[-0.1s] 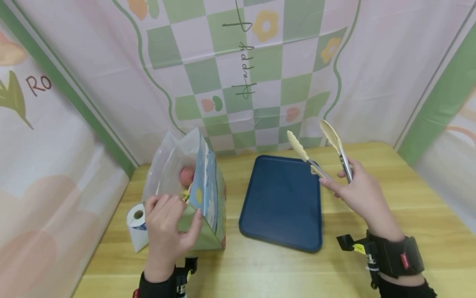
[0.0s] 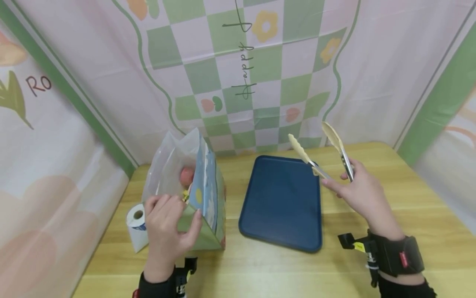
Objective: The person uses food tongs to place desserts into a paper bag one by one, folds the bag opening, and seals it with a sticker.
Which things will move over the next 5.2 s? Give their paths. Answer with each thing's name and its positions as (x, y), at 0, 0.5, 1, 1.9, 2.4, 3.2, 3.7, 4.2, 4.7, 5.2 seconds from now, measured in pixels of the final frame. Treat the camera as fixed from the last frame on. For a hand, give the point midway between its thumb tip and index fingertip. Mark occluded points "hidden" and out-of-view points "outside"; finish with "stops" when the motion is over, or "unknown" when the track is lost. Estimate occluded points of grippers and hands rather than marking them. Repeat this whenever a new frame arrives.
metal tongs with cream tips: (329, 162) (330, 171) (332, 171) (338, 176) (343, 178) (350, 179) (373, 191) stops
left hand: (201, 214) (200, 214) (200, 214) (200, 213) (199, 214) (201, 212) (205, 204) (199, 212) (199, 216) (195, 212)
right hand: (344, 168) (347, 175) (350, 175) (345, 188) unknown

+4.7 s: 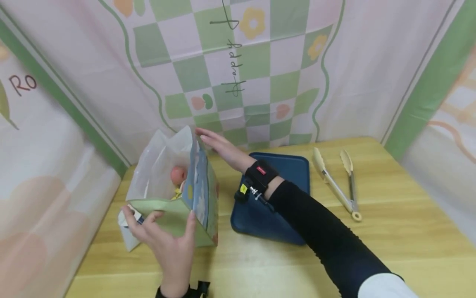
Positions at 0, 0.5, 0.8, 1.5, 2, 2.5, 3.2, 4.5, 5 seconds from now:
paper bag with landscape print: (178, 189) (183, 189) (193, 187) (218, 186) (231, 184) (232, 183) (231, 184) (235, 199) (235, 200)
dark blue tray: (271, 200) (271, 200) (276, 202) (300, 203) (311, 204) (315, 200) stops
left hand: (189, 214) (185, 210) (180, 203) (188, 182) (202, 166) (202, 167) (205, 173) (213, 177) (217, 183)
right hand: (210, 134) (221, 137) (237, 141) (269, 161) (288, 172) (284, 173) (276, 168) (268, 170) (272, 172)

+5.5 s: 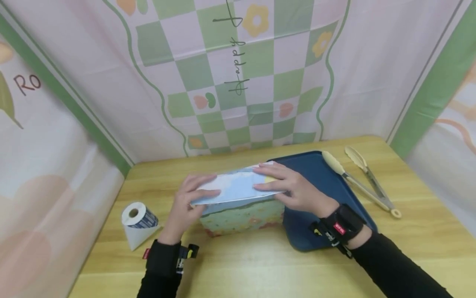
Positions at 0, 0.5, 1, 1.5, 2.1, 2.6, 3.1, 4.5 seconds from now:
paper bag with landscape print: (239, 199) (239, 199) (234, 192) (232, 179) stops
roll of blue and white stickers: (139, 219) (139, 219) (139, 219) (139, 219) (139, 219) (143, 215) (149, 218) (220, 226)
left hand: (223, 195) (228, 198) (190, 182) (180, 229) (162, 237) (150, 217) (152, 221) (225, 227)
right hand: (273, 187) (272, 193) (290, 161) (291, 180) (264, 216) (263, 217) (267, 206) (237, 212)

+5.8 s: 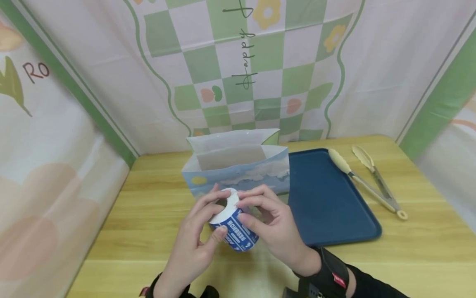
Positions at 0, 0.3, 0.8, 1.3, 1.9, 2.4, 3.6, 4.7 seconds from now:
roll of blue and white stickers: (234, 221) (234, 221) (235, 220) (236, 221) (233, 221) (230, 225) (206, 221) (139, 204)
blue rectangular sticker: hidden hidden hidden hidden (241, 216) (240, 228) (240, 235) (327, 137)
left hand: (241, 223) (242, 221) (242, 220) (243, 220) (238, 217) (236, 221) (213, 216) (144, 202)
right hand: (248, 211) (249, 213) (249, 209) (250, 212) (253, 222) (254, 232) (263, 243) (337, 143)

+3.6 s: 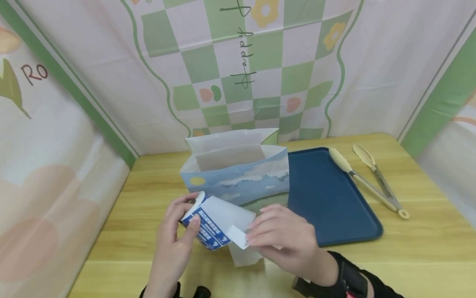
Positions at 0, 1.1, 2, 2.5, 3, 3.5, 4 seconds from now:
paper bag with landscape print: (237, 174) (237, 174) (237, 183) (238, 186) (241, 196) stops
roll of blue and white stickers: (205, 222) (138, 205) (144, 211) stops
blue rectangular sticker: (238, 237) (327, 136) (281, 127) (266, 135) (262, 148) (262, 154) (265, 151)
left hand: (211, 217) (143, 203) (173, 171) (204, 163) (218, 169) (221, 177) (221, 185)
right hand: (261, 245) (336, 143) (290, 151) (280, 158) (281, 166) (280, 170) (283, 177)

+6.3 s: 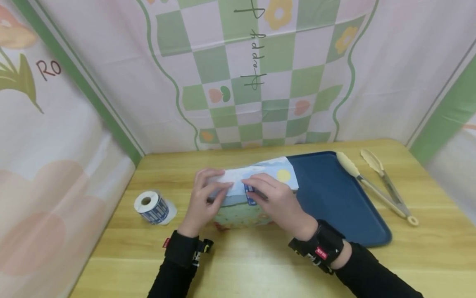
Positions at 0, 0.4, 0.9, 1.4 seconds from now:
right hand: (254, 189) (256, 179) (255, 165) (257, 180)

